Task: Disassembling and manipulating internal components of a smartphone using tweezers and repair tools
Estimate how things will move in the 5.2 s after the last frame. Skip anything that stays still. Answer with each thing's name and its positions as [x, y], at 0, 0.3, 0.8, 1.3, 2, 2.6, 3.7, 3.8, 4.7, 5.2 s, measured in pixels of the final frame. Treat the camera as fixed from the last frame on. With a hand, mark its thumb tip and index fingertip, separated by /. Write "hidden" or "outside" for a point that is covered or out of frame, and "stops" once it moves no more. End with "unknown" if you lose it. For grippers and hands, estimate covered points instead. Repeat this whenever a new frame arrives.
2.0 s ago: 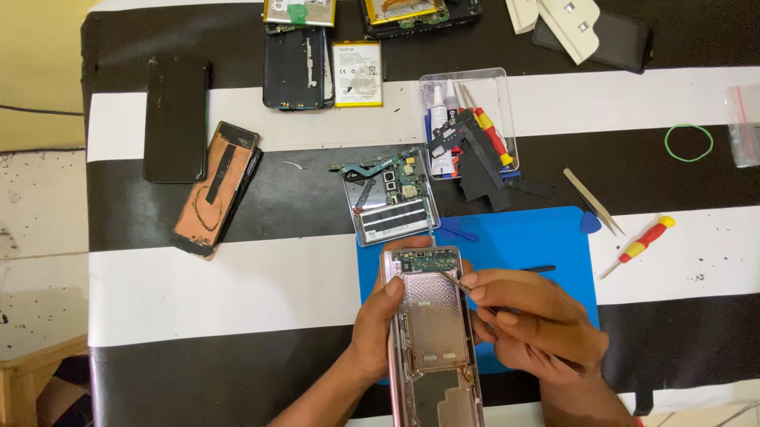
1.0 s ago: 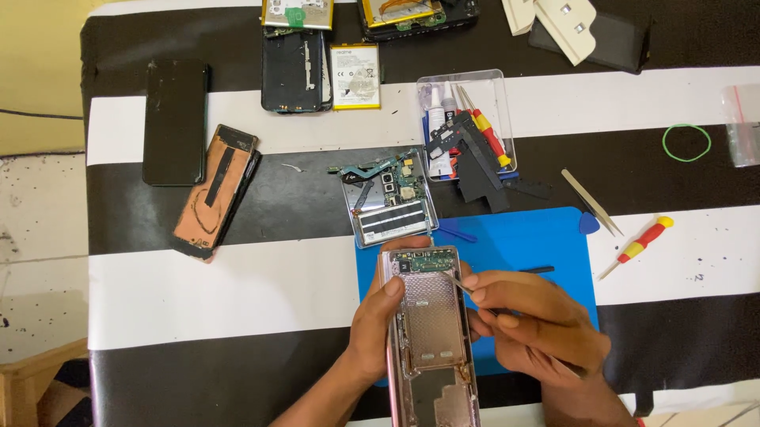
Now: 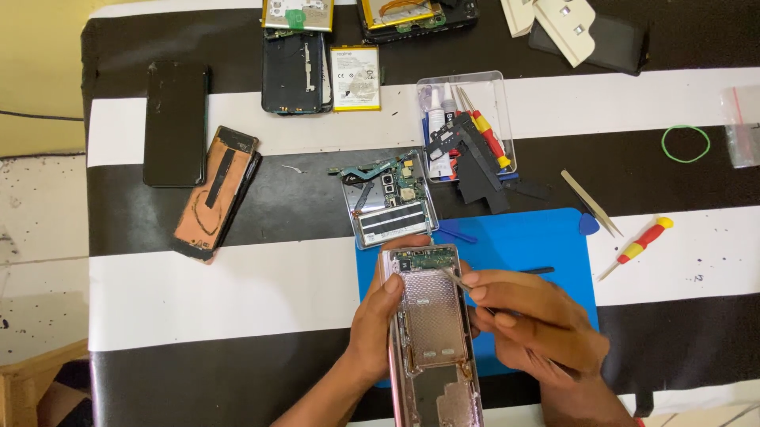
metal tweezers: [511, 324] [507, 323] [499, 320] [517, 308] [495, 311] [493, 310] [490, 322] [493, 322] [514, 300] [515, 301]
left hand: [400, 278]/[428, 245] [406, 276]/[427, 243] [421, 272]/[426, 239] [432, 275]/[439, 247] [441, 281]/[446, 252] [444, 279]/[447, 252] [446, 282]/[450, 255] [447, 283]/[451, 254] [453, 287]/[457, 263] [455, 292]/[460, 263]
right hand: [473, 322]/[499, 314] [473, 317]/[494, 311] [472, 320]/[489, 315] [493, 326]/[510, 301] [484, 324]/[484, 302] [475, 313]/[478, 301] [467, 319]/[477, 310] [465, 316]/[478, 308] [490, 292]/[488, 287] [491, 292]/[486, 288]

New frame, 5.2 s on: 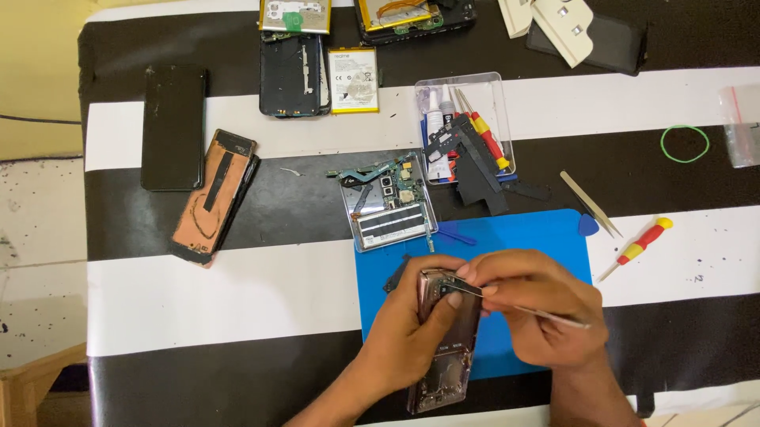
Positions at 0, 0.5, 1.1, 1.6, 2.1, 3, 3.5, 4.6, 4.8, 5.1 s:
pink opened smartphone frame: [446, 340] [445, 344] [437, 339] [441, 340] [441, 338] [441, 339] [439, 336] [432, 331] [421, 317] [428, 317]
metal tweezers: [515, 306] [543, 303] [542, 317] [520, 305] [507, 321] [504, 315] [527, 310] [531, 309] [573, 209] [513, 245]
left hand: [455, 296]/[460, 267] [448, 290]/[453, 261] [432, 282]/[439, 250] [441, 287]/[442, 259] [439, 285]/[440, 255] [439, 284]/[442, 253] [432, 275]/[435, 249] [421, 266]/[425, 242] [409, 253]/[415, 231] [418, 257]/[420, 230]
right hand: [491, 297]/[486, 293] [519, 296]/[527, 287] [511, 302]/[518, 302] [499, 300]/[497, 289] [486, 325]/[480, 306] [475, 303]/[471, 290] [499, 303]/[490, 289] [493, 294]/[481, 283] [546, 214]/[548, 203] [489, 264]/[493, 265]

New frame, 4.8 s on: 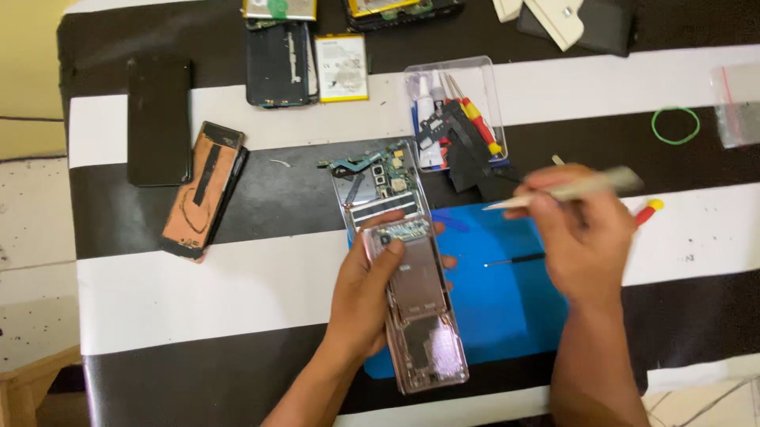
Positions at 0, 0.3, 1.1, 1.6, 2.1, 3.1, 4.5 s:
pink opened smartphone frame: [414, 304] [422, 303] [428, 306] [453, 345] [449, 406] [439, 394] [439, 394]
metal tweezers: [563, 191] [505, 230] [533, 251] [549, 264] hidden hidden hidden
small black screwdriver: [515, 260] [515, 260] [515, 260] [531, 268] [490, 307] [521, 293] [462, 260]
left hand: [400, 240]/[406, 218] [409, 244]/[411, 217] [416, 245]/[419, 221] [454, 305]/[449, 272] [456, 371]/[449, 338] [440, 358]/[432, 326] [437, 359]/[431, 325]
right hand: [536, 197]/[538, 185] [481, 250]/[485, 250] [587, 229]/[572, 222] [545, 277]/[543, 264] [515, 308]/[496, 299] [519, 302]/[523, 291] [498, 257]/[471, 259]

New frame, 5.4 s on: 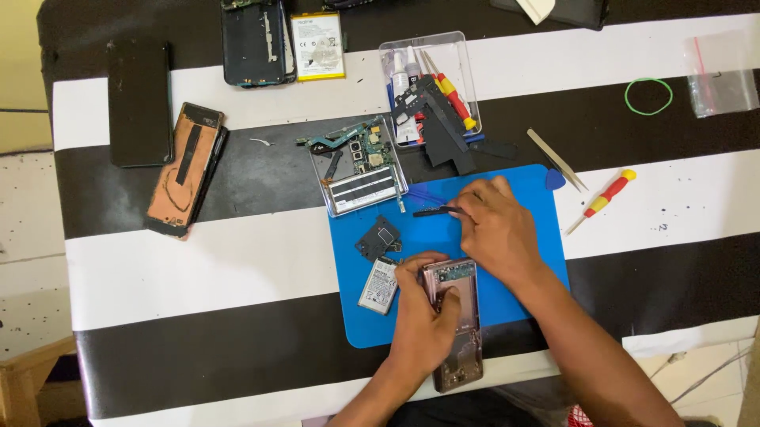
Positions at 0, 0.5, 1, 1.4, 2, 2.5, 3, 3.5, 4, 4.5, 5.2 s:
small black screwdriver: [442, 211] [444, 216] [446, 208] [449, 200] [454, 197] [428, 233] [430, 223] [447, 212] [454, 211] [486, 201] [487, 193]
small black speaker module: [379, 238] [379, 238] [379, 238] [379, 238] [381, 239] [362, 233] [362, 234] [357, 235] [343, 233] stops
left hand: [451, 289]/[436, 264] [456, 282]/[430, 254] [456, 281]/[432, 252] [458, 281]/[434, 253] [394, 257]/[381, 223] [364, 247]/[355, 219] [364, 248]/[357, 220] [356, 252]/[356, 221] [354, 252]/[364, 235] [447, 302]/[431, 251] [464, 325]/[467, 290]
right hand: [464, 208]/[456, 210] [457, 211]/[457, 210] [452, 208]/[459, 207] [457, 206]/[458, 199] [461, 200]/[460, 205] [435, 229]/[442, 236] [442, 223]/[443, 234] [461, 212]/[462, 220] [469, 216]/[467, 219] [483, 223]/[490, 193] [481, 208]/[494, 154]

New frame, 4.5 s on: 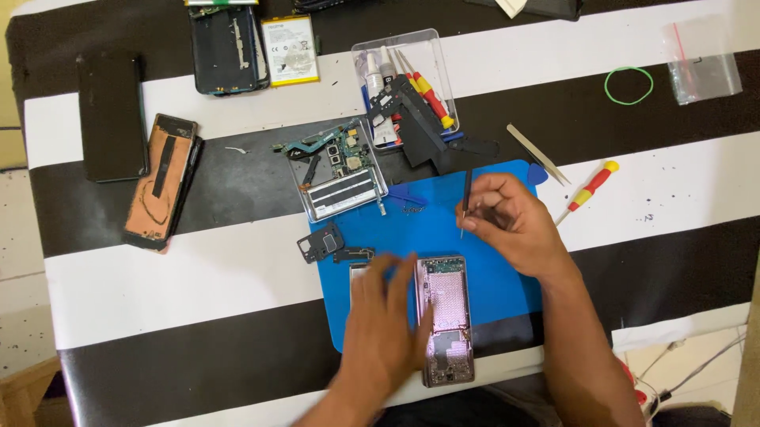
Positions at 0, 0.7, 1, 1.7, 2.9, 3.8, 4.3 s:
pink opened smartphone frame: [444, 320] [441, 315] [441, 311] [436, 291] stops
small black screwdriver: [465, 202] [466, 193] [473, 185] [463, 199] [394, 241] [454, 294] [454, 295]
left hand: [433, 305]/[413, 254] [450, 327]/[451, 292] [465, 370]/[459, 270] [462, 356]/[425, 262] [400, 246]/[395, 227] [453, 283]/[442, 295] [455, 285]/[445, 297]
right hand: [464, 224]/[470, 193] [460, 209]/[472, 153] [466, 200]/[484, 144] [457, 217]/[470, 168] [470, 202]/[463, 198] [463, 209]/[463, 198] [464, 209]/[462, 198]

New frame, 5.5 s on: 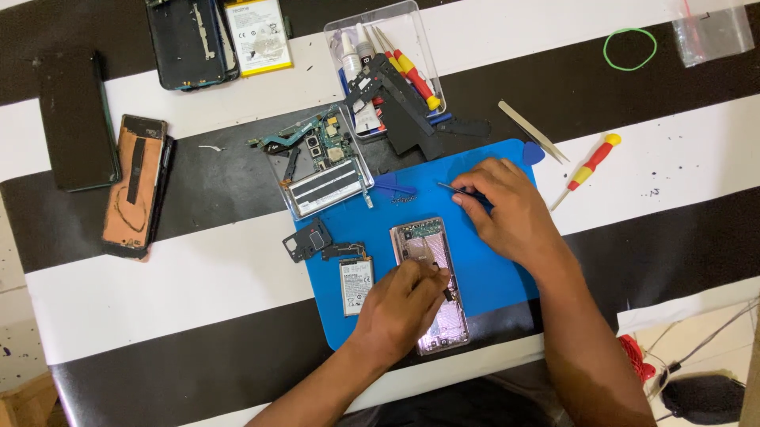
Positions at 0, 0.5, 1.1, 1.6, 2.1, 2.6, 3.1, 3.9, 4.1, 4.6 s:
metal tweezers: [467, 193] [495, 194] [477, 208] [469, 211] [464, 221] stops
left hand: [444, 280]/[440, 281] [438, 281]/[442, 268] [440, 279]/[442, 271] [436, 279]/[439, 272] [428, 283]/[436, 271] [434, 278]/[441, 269] [435, 275]/[442, 267] [430, 285]/[438, 267] [439, 288]/[432, 278] [425, 288]/[419, 288]
right hand: [455, 198]/[453, 187] [473, 197]/[485, 193] [463, 209]/[483, 201] [451, 214]/[468, 205] [451, 224]/[459, 219] [452, 222]/[461, 216] [458, 214]/[473, 211] [452, 223]/[460, 219] stops

